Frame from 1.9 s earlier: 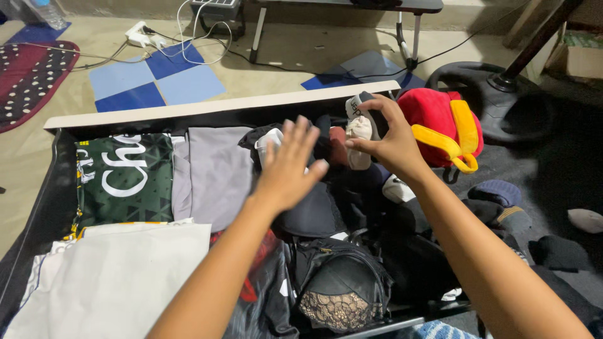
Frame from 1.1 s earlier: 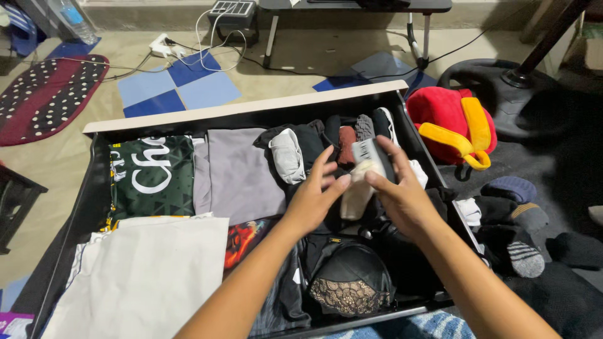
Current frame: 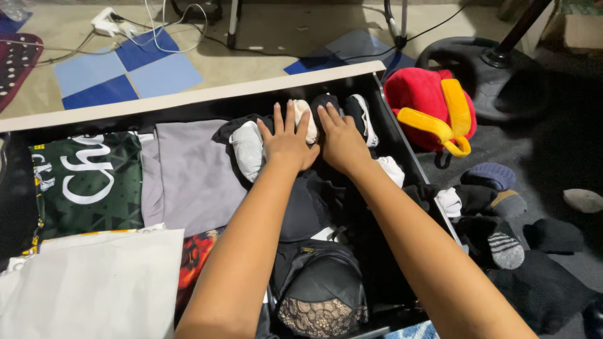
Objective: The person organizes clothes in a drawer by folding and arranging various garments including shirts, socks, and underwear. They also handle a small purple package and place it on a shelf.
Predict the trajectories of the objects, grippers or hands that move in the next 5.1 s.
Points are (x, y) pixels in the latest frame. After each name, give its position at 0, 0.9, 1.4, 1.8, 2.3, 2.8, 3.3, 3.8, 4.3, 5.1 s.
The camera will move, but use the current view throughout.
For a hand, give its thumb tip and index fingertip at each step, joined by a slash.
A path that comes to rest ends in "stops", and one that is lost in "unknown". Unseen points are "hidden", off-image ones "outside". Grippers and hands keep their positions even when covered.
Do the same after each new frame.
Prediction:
black socks with striped gray toe and blue marks: (496, 244) (479, 234) (443, 248) (443, 248) (460, 211) (460, 219) stops
black and white rolled socks: (460, 201) (460, 201) (460, 201) (458, 208) (488, 180) hidden hidden hidden hidden hidden
pale mint rolled socks: hidden (488, 324) (488, 324) (488, 324) (488, 324) (488, 324) (480, 314) outside outside (600, 212)
black sock bundle with gray toe and blue patch: hidden hidden hidden hidden hidden hidden outside outside outside (557, 196)
left hand: (317, 147)/(304, 108) (431, 192)/(411, 148) (424, 197)/(414, 156) (423, 196)/(413, 155) (421, 196)/(412, 155) (420, 196)/(411, 155) (414, 193)/(408, 154) stops
right hand: (325, 136)/(317, 108) (471, 247)/(489, 222) (451, 209)/(482, 186) (452, 220)/(460, 202) (487, 195)/(482, 186) (525, 284)/(536, 249) outside/(469, 304) outside outside (602, 204)/(576, 195)

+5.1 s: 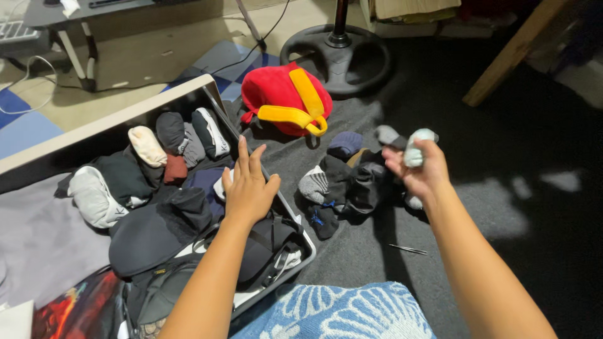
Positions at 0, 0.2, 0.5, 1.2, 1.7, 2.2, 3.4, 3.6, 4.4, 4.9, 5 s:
pale mint rolled socks: (419, 148) (391, 157) (293, 148) (231, 165) stops
black sock bundle with gray toe and blue patch: (396, 144) (373, 158) (405, 153) stops
black mesh garment: (369, 186) (369, 186) (369, 186) (369, 186) (367, 179) (375, 156) (8, 257) (44, 308) (61, 295) (64, 291) (64, 291)
black drawer with cream front: (102, 231) (102, 231) (102, 231) (102, 231) (102, 231) (102, 231) (102, 231) (102, 231) (102, 231) (117, 259) (107, 264)
left hand: (276, 179)/(259, 147) (277, 179)/(257, 146) (272, 176)/(242, 144) (250, 213)/(229, 180) (248, 213)/(225, 183) (247, 212)/(225, 183) outside (34, 281)/outside (43, 332)/(32, 290) outside outside
right hand: (415, 142)/(406, 140) (391, 145)/(380, 148) (297, 154)/(296, 122) (245, 177)/(243, 162) (366, 183)/(385, 155) (401, 142)/(395, 135) (50, 234)/(52, 195) (71, 269)/(59, 222) (97, 310)/(86, 283) (273, 273)/(266, 261) (257, 281)/(250, 266)

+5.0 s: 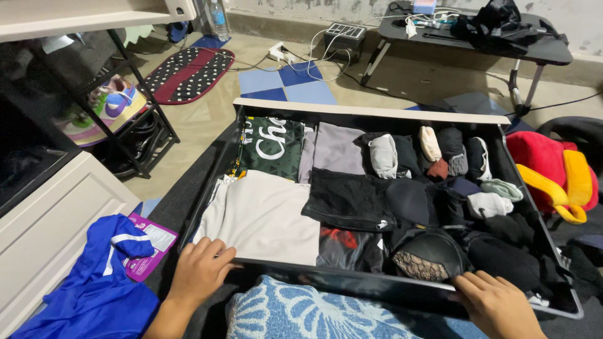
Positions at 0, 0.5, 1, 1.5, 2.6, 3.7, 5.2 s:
blue jersey with white stripes: (94, 284) (94, 284) (94, 284) outside outside outside outside
left hand: (233, 267)/(234, 253) (234, 264)/(228, 259) (248, 306)/(219, 274) outside outside outside outside
right hand: (454, 299)/(455, 283) (449, 293)/(453, 280) (460, 327)/(463, 295) outside/(252, 334) outside outside outside

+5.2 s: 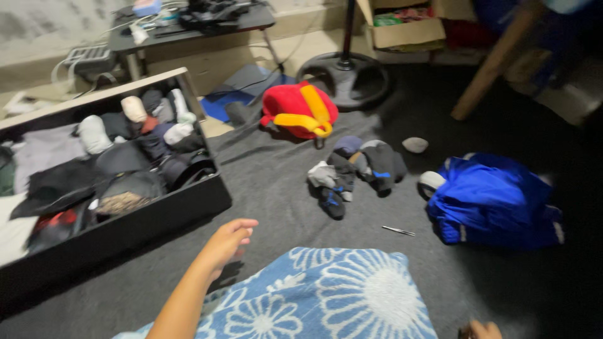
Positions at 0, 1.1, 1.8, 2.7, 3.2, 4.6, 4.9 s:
black rolled socks with white swoosh: outside outside outside outside outside (298, 173) (298, 173)
left hand: (249, 232)/(256, 225) outside outside outside outside outside outside
right hand: outside/(459, 332) (261, 224)/(257, 216) outside outside outside (3, 307)/outside outside

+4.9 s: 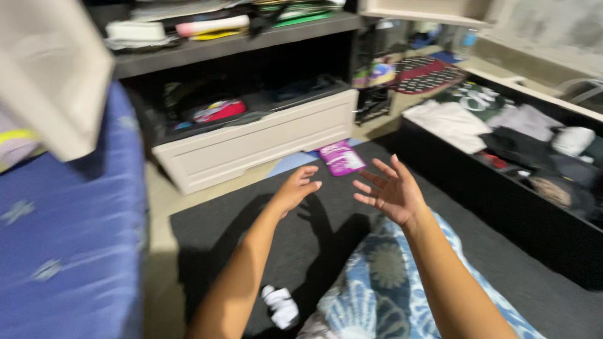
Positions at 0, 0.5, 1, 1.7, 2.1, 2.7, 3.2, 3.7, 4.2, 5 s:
black drawer with cream front: (523, 165) (523, 165) (523, 165) (523, 165) (523, 165) (523, 165) (523, 165) (523, 165) (549, 156) (552, 156)
white rolled socks with dark markings: (280, 307) (269, 320) (358, 162) outside outside hidden hidden hidden hidden hidden
left hand: (319, 184)/(317, 170) (268, 321)/(267, 315) (352, 172)/(343, 163) (597, 278)/outside (550, 217)/(557, 206) (323, 125)/(323, 115) (225, 141)/(230, 140) (249, 148)/(251, 154) (453, 169)/(445, 144) (505, 185)/(476, 153)
right hand: (394, 156)/(372, 159) (337, 194)/(325, 198) (395, 177)/(376, 172) outside outside (422, 126)/(413, 128) (342, 138)/(329, 142) (347, 170)/(349, 171) (578, 244)/(602, 221) (590, 230)/(602, 219)

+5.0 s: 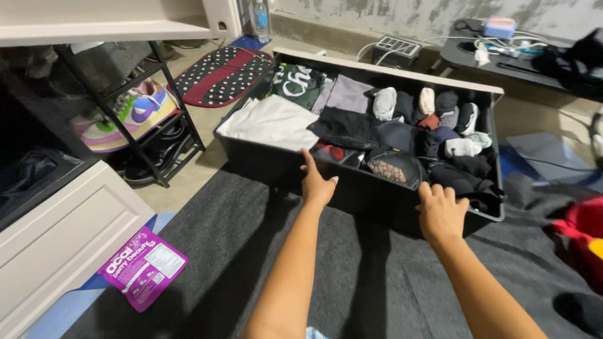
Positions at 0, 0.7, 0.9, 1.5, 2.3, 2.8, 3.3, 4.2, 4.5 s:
black drawer with cream front: (366, 139) (115, 178) stops
purple acai package: (143, 268) (143, 268) (143, 268) (143, 268) (148, 244) (113, 270) outside hidden hidden
left hand: (337, 179)/(299, 149) (269, 176)/(275, 170) (192, 204)/(225, 186) outside outside/(16, 307) outside/(8, 325) outside unknown
right hand: (419, 206)/(424, 191) (375, 189)/(395, 167) (345, 198)/(308, 194) (42, 293)/(37, 299) (131, 265)/(163, 220) (102, 278)/(107, 269) outside unknown

